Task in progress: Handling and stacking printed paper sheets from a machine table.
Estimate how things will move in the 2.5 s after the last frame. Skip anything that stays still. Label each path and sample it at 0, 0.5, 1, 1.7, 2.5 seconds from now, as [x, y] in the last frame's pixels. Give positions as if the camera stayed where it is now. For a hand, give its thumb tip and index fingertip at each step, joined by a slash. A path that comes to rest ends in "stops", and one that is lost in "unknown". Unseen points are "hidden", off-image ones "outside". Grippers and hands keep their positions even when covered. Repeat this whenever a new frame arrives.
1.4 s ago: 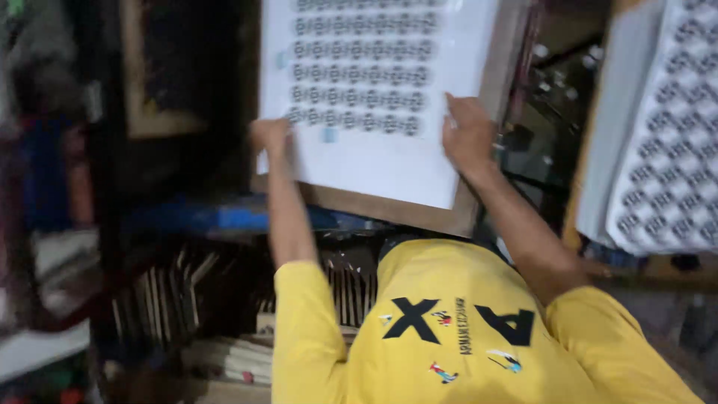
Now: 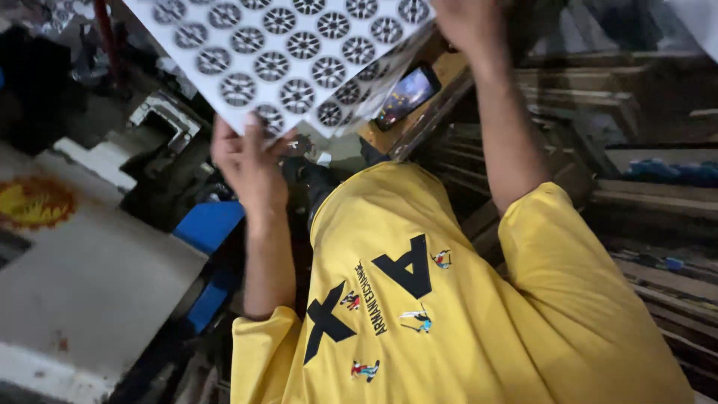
white sheet printed with black wheels: [286, 45] [149, 134] [103, 139] hidden hidden
white sheet printed with black wheels: hidden [379, 26] [379, 26] [379, 26] [341, 39]
left hand: [255, 114]/[254, 97] [164, 193]/[179, 190] [136, 181]/[142, 186] [309, 174]/[310, 166] [315, 114]/[330, 106]

